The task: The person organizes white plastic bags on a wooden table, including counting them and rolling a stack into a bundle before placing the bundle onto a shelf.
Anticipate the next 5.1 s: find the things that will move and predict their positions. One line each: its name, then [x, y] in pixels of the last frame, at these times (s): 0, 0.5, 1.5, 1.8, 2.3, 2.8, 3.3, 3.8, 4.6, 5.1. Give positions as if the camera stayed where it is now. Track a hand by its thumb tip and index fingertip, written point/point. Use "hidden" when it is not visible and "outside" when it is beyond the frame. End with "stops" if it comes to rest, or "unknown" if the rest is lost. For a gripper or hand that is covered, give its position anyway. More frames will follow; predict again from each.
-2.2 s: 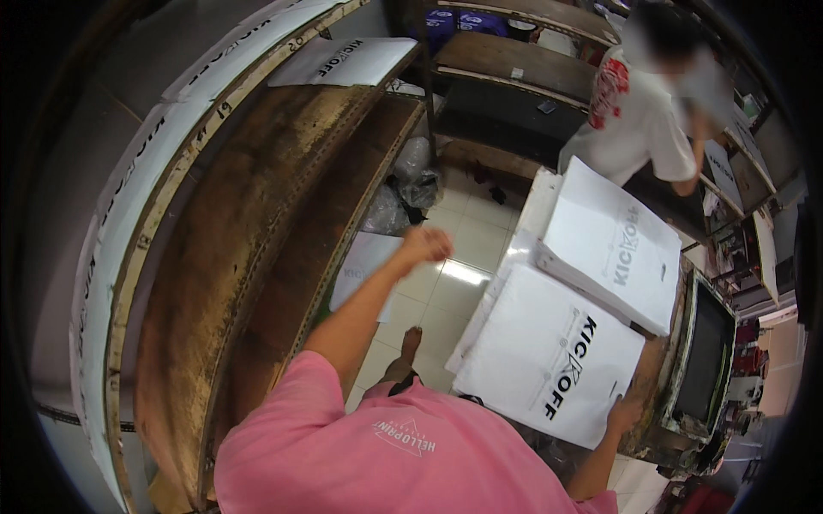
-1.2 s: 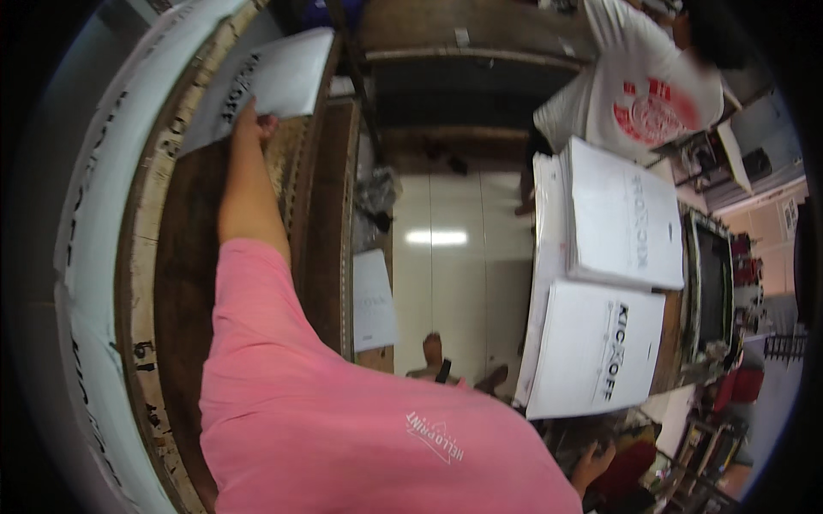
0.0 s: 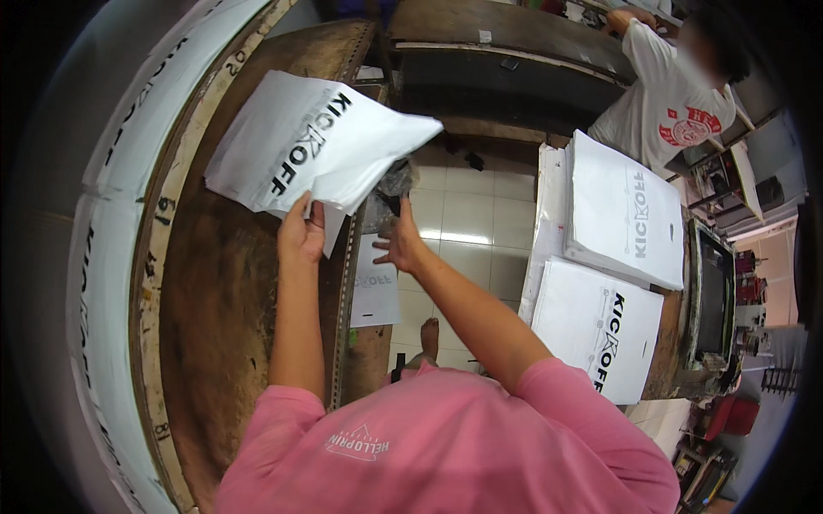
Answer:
small bunch of white KICKOFF plastic bags: [309, 144] [312, 167] [344, 234] [598, 412] [659, 394] [629, 363] [609, 348] [589, 335] hidden hidden
single white KICKOFF plastic bag: hidden hidden hidden hidden hidden hidden [512, 310] [612, 376] [607, 326] [588, 333]
left hand: [305, 191]/[299, 187] [288, 213]/[280, 208] [293, 293]/[337, 281] [357, 309]/[390, 272] [540, 339]/[538, 325] [526, 325]/[519, 310] [515, 299]/[505, 298] [651, 354]/[627, 323] [556, 296]/[543, 296] [533, 313]/[526, 312]
right hand: [407, 195]/[391, 217] [379, 220]/[344, 226] [408, 181]/[405, 162] [641, 260]/[621, 226] [721, 358]/[720, 334] [664, 354]/[663, 339] [641, 341]/[644, 332] [639, 345]/[640, 334] [643, 335]/[640, 331] [638, 343]/[642, 338]

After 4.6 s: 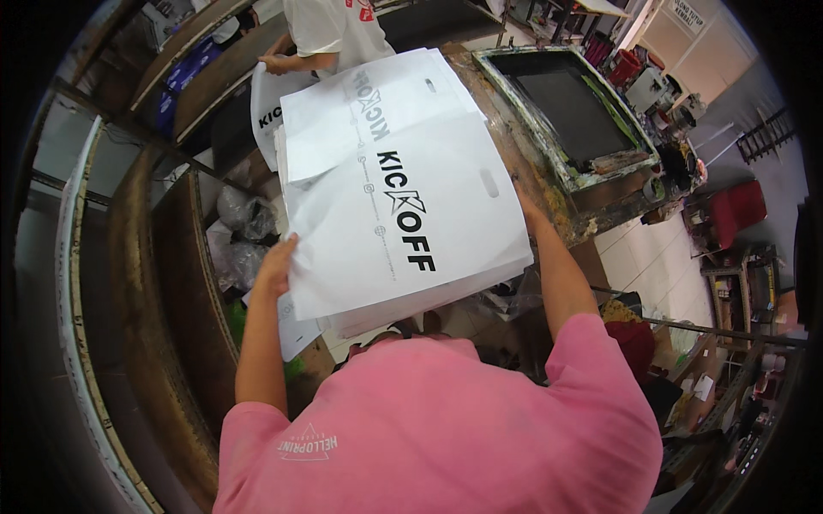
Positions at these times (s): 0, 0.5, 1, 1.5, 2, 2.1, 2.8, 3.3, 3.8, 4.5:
stack of white KICKOFF plastic bags: [418, 302] [413, 238] [406, 234] [410, 233] [420, 231] [422, 234] [406, 238] [392, 245] [374, 250] [339, 260]
single white KICKOFF plastic bag: [405, 218] [420, 236] hidden hidden hidden hidden hidden hidden hidden hidden
left hand: [296, 233]/[305, 239] [332, 256]/[340, 258] [343, 264]/[325, 271] [339, 264]/[327, 263] [336, 267]/[326, 258] [337, 269]/[331, 260] [339, 266]/[337, 262] [343, 263]/[344, 260] [356, 261]/[349, 245] [320, 250]/[345, 253]
right hand: [497, 197]/[499, 195] [505, 207]/[513, 199] [491, 205]/[514, 193] [487, 198]/[491, 208] [497, 206]/[494, 201] [498, 206]/[494, 205] [484, 208]/[486, 206] [459, 239]/[472, 220] [406, 250]/[429, 221] [343, 238]/[366, 234]

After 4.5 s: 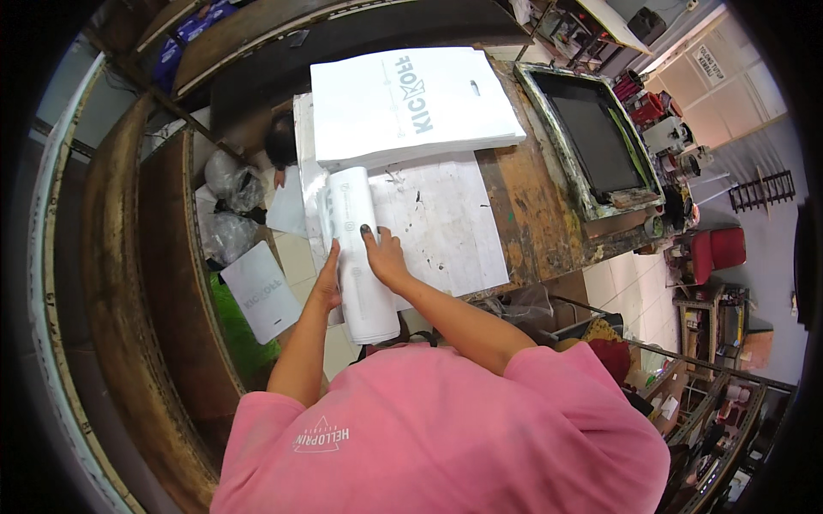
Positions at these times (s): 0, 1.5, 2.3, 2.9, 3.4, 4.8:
stack of white KICKOFF plastic bags: [360, 254] [426, 234] [436, 235] [433, 229] [436, 226] [466, 220]
left hand: [336, 240]/[356, 244] [457, 276]/[401, 209] [450, 277]/[416, 231] [458, 272]/[421, 212] [458, 266]/[418, 216] [470, 267]/[419, 218]
right hand: [364, 231]/[383, 229] [423, 249]/[420, 152] [439, 246]/[430, 157] [441, 257]/[424, 139] [446, 243]/[446, 142] [511, 195]/[506, 175]

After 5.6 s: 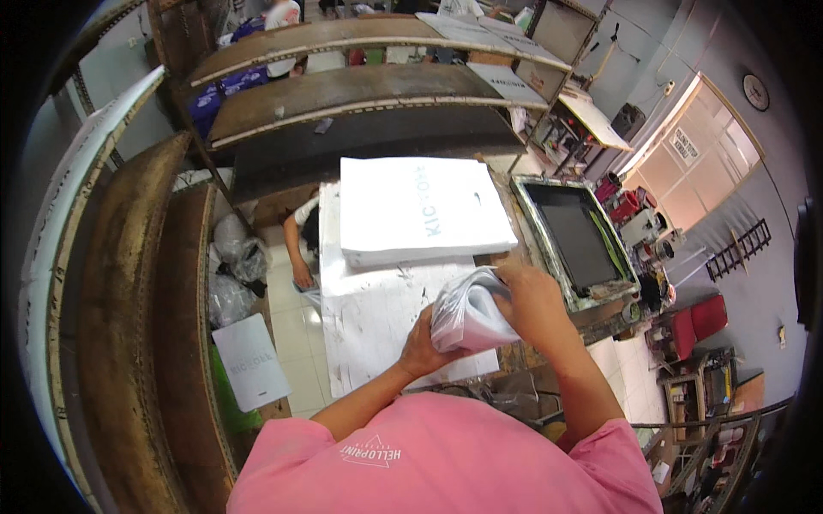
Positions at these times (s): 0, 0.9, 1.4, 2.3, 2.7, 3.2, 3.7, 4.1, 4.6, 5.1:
stack of white KICKOFF plastic bags: [472, 312] [446, 322] [443, 317] [456, 309] [467, 321] [487, 307] [430, 327] [437, 326] [452, 321] [447, 324]
left hand: [468, 353]/[441, 302] [454, 354]/[439, 305] [449, 352]/[436, 307] [443, 348]/[427, 301] [420, 326]/[428, 310] [431, 322]/[438, 308] [383, 310]/[377, 312] [396, 327]/[390, 321] [429, 324]/[420, 322] [419, 324]/[409, 321]
right hand: [500, 293]/[501, 276] [467, 316]/[444, 272] [473, 313]/[441, 270] [482, 295]/[482, 228] [438, 395]/[456, 373] [501, 341]/[514, 326] [486, 304]/[486, 299] [466, 324]/[478, 304] stops

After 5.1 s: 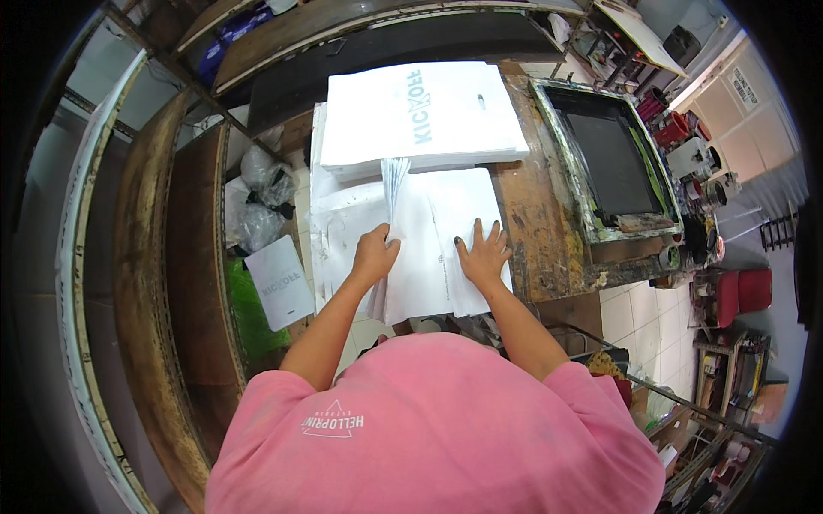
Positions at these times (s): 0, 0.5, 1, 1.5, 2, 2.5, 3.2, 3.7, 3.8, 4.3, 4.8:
stack of white KICKOFF plastic bags: [437, 242] [476, 219] [449, 239] [443, 239] [442, 241] [446, 236] [441, 248] [432, 246] [434, 246] [430, 237] [430, 228]
left hand: [398, 241]/[391, 237] [475, 189]/[474, 177] [359, 236]/[355, 230] [368, 284]/[364, 279] [366, 278]/[365, 273] [388, 309]/[391, 280] [364, 315]/[375, 299] [361, 317]/[372, 304] [365, 312]/[368, 303] [392, 307]/[388, 277] [388, 261]/[379, 234]
right hand: [460, 243]/[480, 221] [548, 205]/[514, 205] [532, 229]/[533, 217] [503, 249]/[524, 225] [429, 306]/[421, 286] [434, 300]/[433, 286] [485, 300]/[476, 286] [484, 305]/[470, 289] [486, 302]/[475, 288] [472, 279]/[471, 256] [460, 255]/[465, 234]

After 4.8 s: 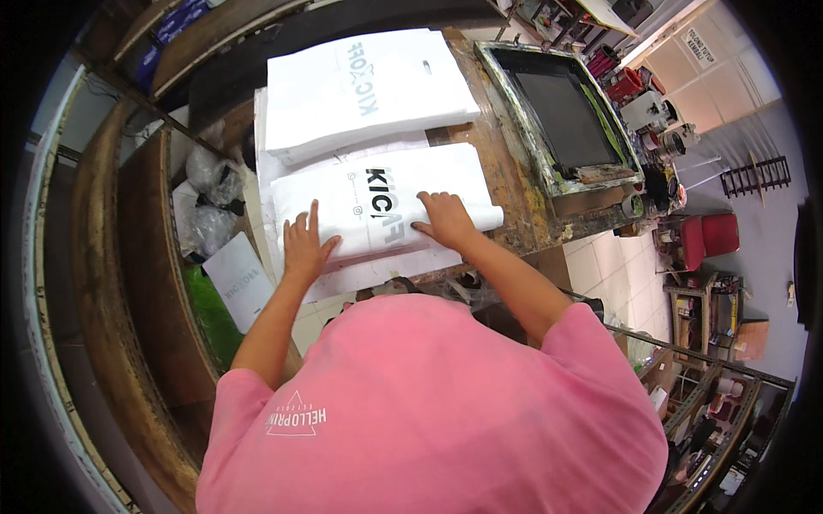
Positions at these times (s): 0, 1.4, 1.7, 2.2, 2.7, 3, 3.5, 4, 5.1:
stack of white KICKOFF plastic bags: [381, 206] [372, 230] [373, 224] [372, 199] [392, 179] [399, 101] [364, 173] [375, 143] [429, 166]
left hand: [343, 245]/[329, 219] [364, 263]/[361, 214] [355, 252]/[356, 206] [357, 229]/[361, 176] [363, 218]/[356, 171] [388, 224]/[362, 151] [383, 258]/[366, 201] [393, 243]/[374, 190] [414, 259]/[367, 210]
right hand: [415, 229]/[418, 207] [405, 240]/[381, 210] [408, 236]/[391, 212] [395, 201]/[392, 215] [426, 187]/[406, 180] [387, 191]/[376, 166] [387, 248]/[389, 209] [380, 246]/[378, 214] [383, 243]/[412, 145]

